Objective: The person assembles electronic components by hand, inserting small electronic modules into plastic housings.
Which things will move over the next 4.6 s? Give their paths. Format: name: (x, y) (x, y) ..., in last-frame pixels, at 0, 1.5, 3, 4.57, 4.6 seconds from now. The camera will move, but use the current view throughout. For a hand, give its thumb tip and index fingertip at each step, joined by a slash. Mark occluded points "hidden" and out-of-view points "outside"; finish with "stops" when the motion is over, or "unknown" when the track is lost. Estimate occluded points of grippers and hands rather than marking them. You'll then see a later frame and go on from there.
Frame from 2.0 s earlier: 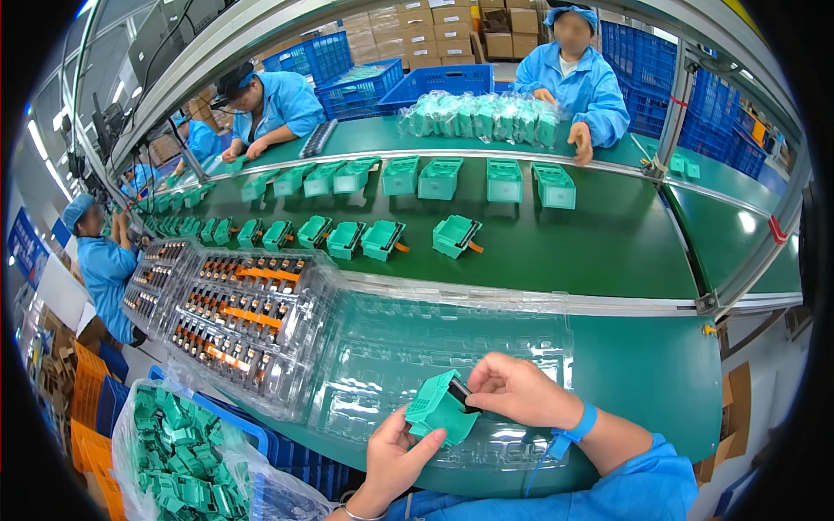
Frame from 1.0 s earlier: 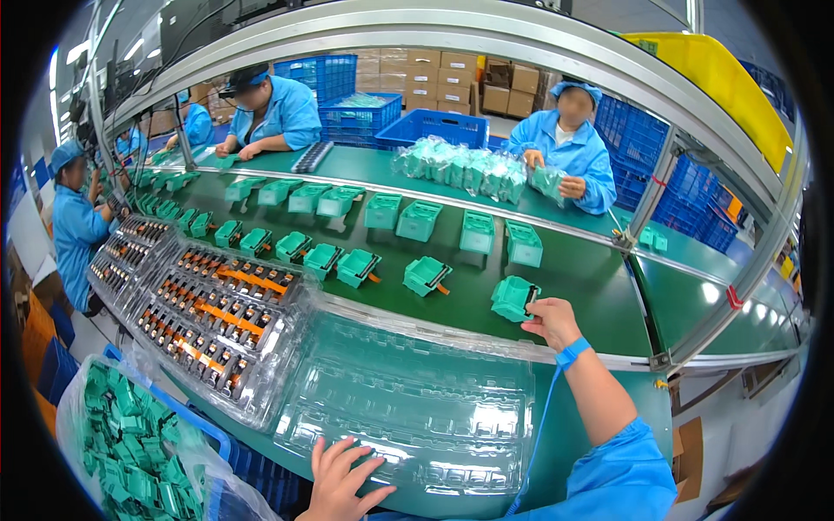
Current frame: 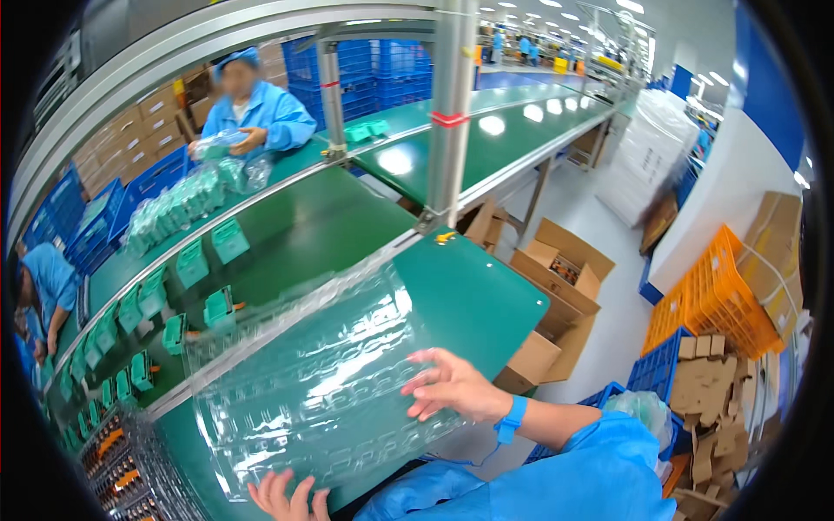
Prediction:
empty clear plastic tray: (319, 384) (580, 321) hidden hidden hidden
clear tray of electronic modules: (117, 469) (117, 469) (117, 469) (126, 499) (124, 498)
left hand: (317, 489)/(306, 479) (348, 449)/(341, 436) (348, 449)/(340, 439) outside outside
right hand: (418, 391)/(409, 361) (620, 341)/(622, 329) (552, 343)/(562, 333) (146, 451)/(159, 450) (144, 449)/(158, 451)

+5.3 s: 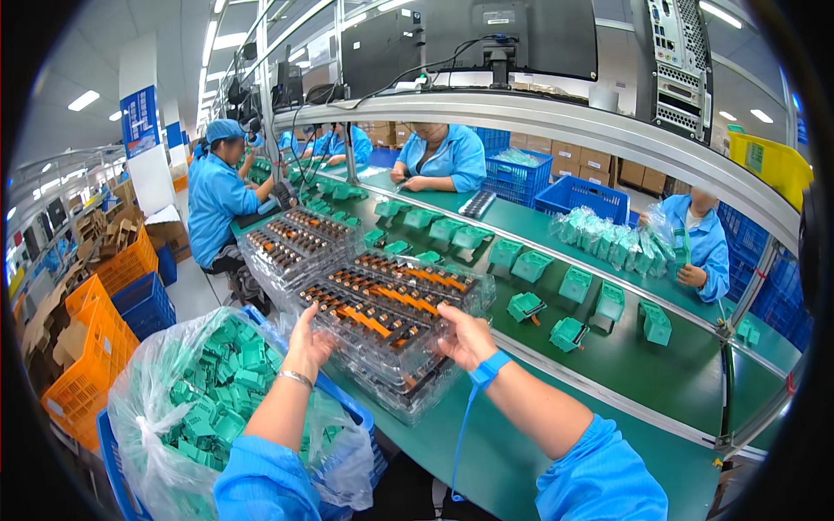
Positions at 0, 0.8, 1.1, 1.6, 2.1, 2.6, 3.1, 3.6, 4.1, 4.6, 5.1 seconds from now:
clear tray of electronic modules: (391, 306) (475, 338) (567, 425) (534, 446) (525, 444) (532, 443) stops
green plastic housing: hidden hidden hidden hidden hidden hidden hidden (248, 360) (531, 413) (574, 426) (581, 431)
black module with orange ribbon: hidden hidden hidden hidden hidden hidden hidden (628, 397) (645, 393) (650, 399) (622, 416)
left hand: (315, 305)/(322, 326) (417, 348)/(413, 346) (525, 457)/(516, 453) (474, 476)/(470, 475) (447, 498)/(442, 494) (262, 410)/(263, 400) (291, 409)/(307, 388) (238, 374)/(233, 357) (488, 425)/(492, 414) (536, 442)/(528, 419) (542, 452)/(535, 426)
right hand: (441, 303)/(443, 313) (590, 367)/(593, 373) (669, 445)/(660, 432) (625, 477)/(616, 481) (641, 452)/(624, 439) (646, 453)/(644, 434) (634, 447)/(639, 440) (639, 397)/(633, 386) (634, 405)/(636, 397) (593, 441)/(599, 430) (575, 444)/(578, 436)

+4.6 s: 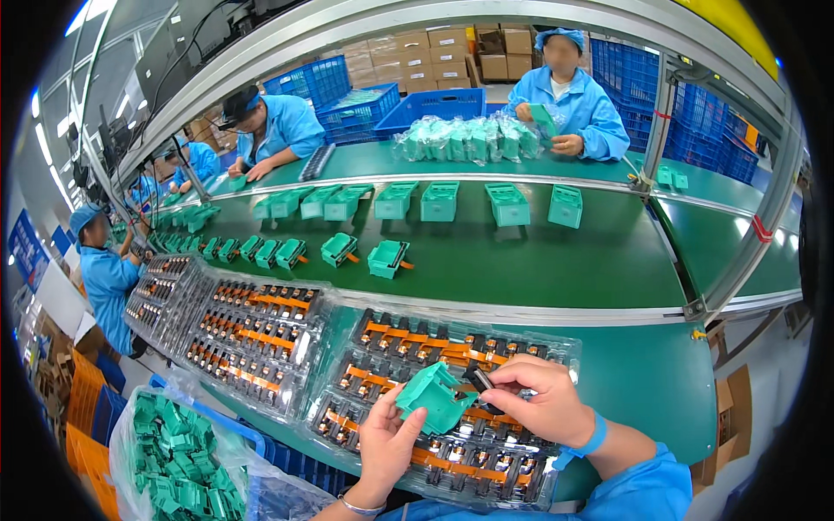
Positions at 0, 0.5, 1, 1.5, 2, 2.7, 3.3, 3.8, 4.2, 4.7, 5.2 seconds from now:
green plastic housing: (434, 397) (443, 405) (457, 407) (458, 288) (444, 275) (425, 278) stops
black module with orange ribbon: (478, 379) (472, 388) (478, 394) (477, 286) (460, 271) (441, 276) stops
green plastic housing: hidden hidden hidden hidden hidden hidden hidden (213, 473) (441, 422) (444, 395) (445, 415)
black module with orange ribbon: hidden hidden hidden hidden hidden (538, 369) (518, 351) (522, 341) (491, 403) (488, 386) (489, 393)
left hand: (424, 412)/(408, 385) (436, 421)/(419, 391) (441, 421)/(430, 392) (398, 463)/(390, 434) (209, 485)/(202, 473) (243, 504)/(234, 488) outside/(229, 506) (211, 472)/(210, 455) (433, 432)/(442, 410) (433, 418)/(414, 381) (429, 426)/(413, 391)
right hand: (487, 398)/(490, 381) (476, 399)/(478, 387) (476, 412)/(478, 400) (500, 284)/(505, 286) (474, 270)/(477, 273) (546, 373)/(535, 361) (513, 350)/(517, 347) (522, 341)/(522, 341) (492, 408)/(494, 414) (489, 389)/(485, 396) (498, 405)/(493, 385)

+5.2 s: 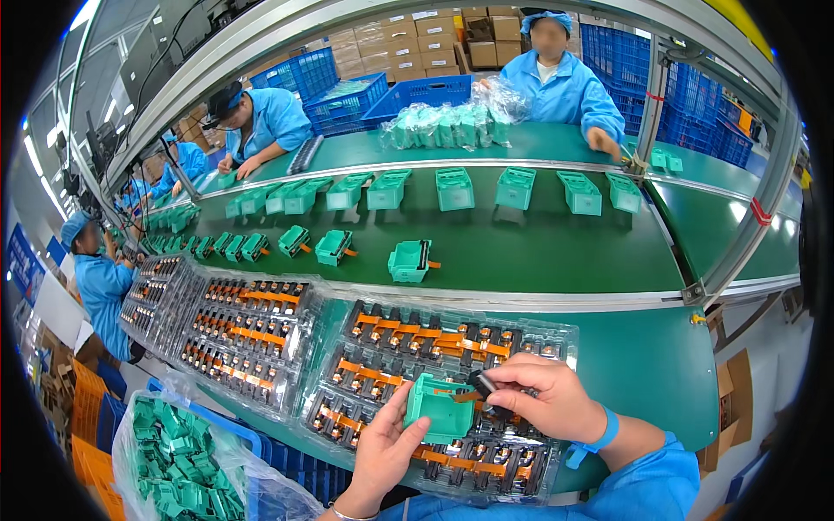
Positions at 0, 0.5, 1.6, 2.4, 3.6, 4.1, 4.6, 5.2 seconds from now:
green plastic housing: (440, 408) (461, 422) (483, 273) (438, 256) stops
black module with orange ribbon: (483, 387) (483, 394) (503, 266) (456, 253) stops
green plastic housing: hidden hidden hidden (231, 491) (414, 398) (453, 422) (469, 429) (478, 426)
black module with orange ribbon: hidden hidden hidden hidden (528, 348) (498, 400) stops
left hand: (424, 419)/(407, 383) (447, 432)/(431, 394) (356, 490)/(352, 464) (246, 509)/(237, 484) (401, 412)/(399, 391) (445, 432)/(426, 396) (457, 433)/(450, 395) (467, 423)/(463, 392)
right hand: (494, 397)/(489, 377) (489, 404)/(484, 386) (510, 265)/(516, 267) (510, 260)/(506, 254) (527, 353)/(526, 347) (508, 411)/(502, 394) (501, 412)/(497, 395) (502, 409)/(502, 401)

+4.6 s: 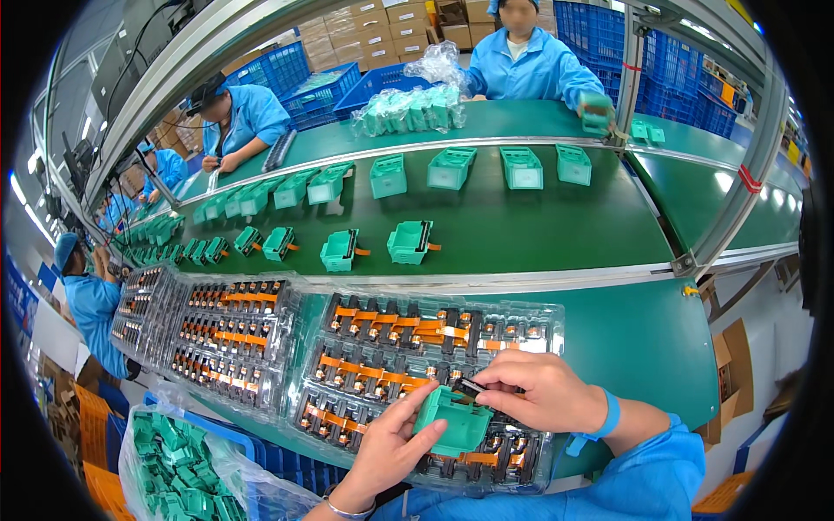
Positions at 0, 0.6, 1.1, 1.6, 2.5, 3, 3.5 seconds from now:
green plastic housing: (452, 421) (463, 414) (472, 408) (473, 413) (419, 241) (363, 249) (363, 249)
black module with orange ribbon: (470, 387) (476, 386) (485, 385) (486, 392) (441, 238) (392, 243) (392, 243)
left hand: (442, 425)/(432, 386) (451, 414)/(445, 382) (455, 409)/(452, 377) (458, 415)/(449, 376) (228, 518)/(206, 506) (243, 511)/(223, 492) (179, 502)/(170, 492)
right hand: (484, 401)/(479, 384) (485, 398)/(485, 389) (486, 395)/(490, 384) (483, 405)/(485, 393) (452, 233)/(459, 231) (482, 331)/(469, 328) (482, 341)/(475, 330)

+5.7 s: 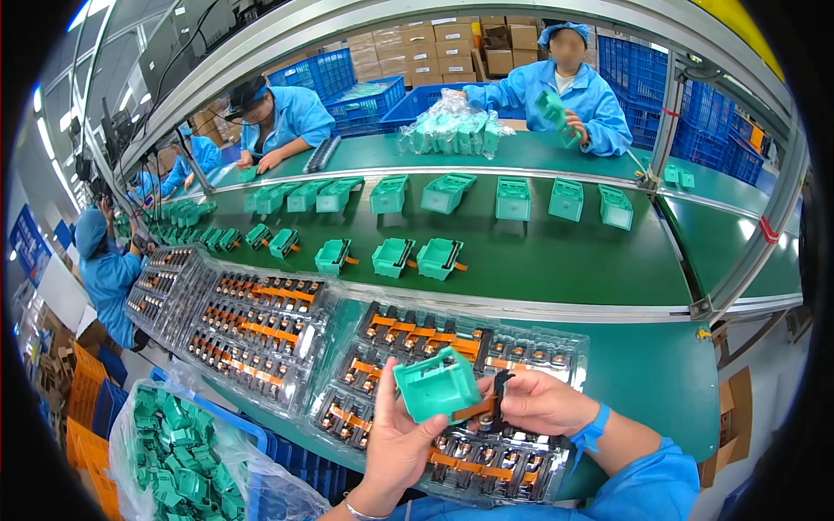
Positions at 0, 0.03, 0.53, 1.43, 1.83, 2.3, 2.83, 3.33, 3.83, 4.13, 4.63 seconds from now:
green plastic housing: (437, 386) (434, 385) (461, 419) (469, 420) (470, 425) (478, 423) (492, 266) (436, 270) stops
black module with orange ribbon: (499, 397) (502, 393) (494, 388) (494, 404) (496, 412) (499, 409) (514, 263) (453, 266) stops
green plastic housing: hidden hidden hidden hidden hidden hidden hidden (184, 485) (192, 478) (189, 450) (408, 424)
left hand: (445, 420)/(394, 366) (442, 419)/(388, 364) (455, 445)/(436, 393) (459, 434)/(449, 396) (456, 439)/(451, 399) (456, 426)/(455, 395) (360, 492)/(353, 471) (192, 493)/(169, 476) (201, 494)/(187, 479) (189, 477)/(174, 454) (386, 458)/(398, 443)
right hand: (502, 402)/(484, 395) (504, 399)/(488, 392) (506, 404)/(503, 386) (494, 415)/(503, 408) (493, 418)/(499, 410) (498, 413)/(500, 407) (522, 254)/(527, 263) (483, 250)/(484, 258) (534, 290)/(529, 287) (503, 352)/(492, 342) (490, 356)/(491, 347)

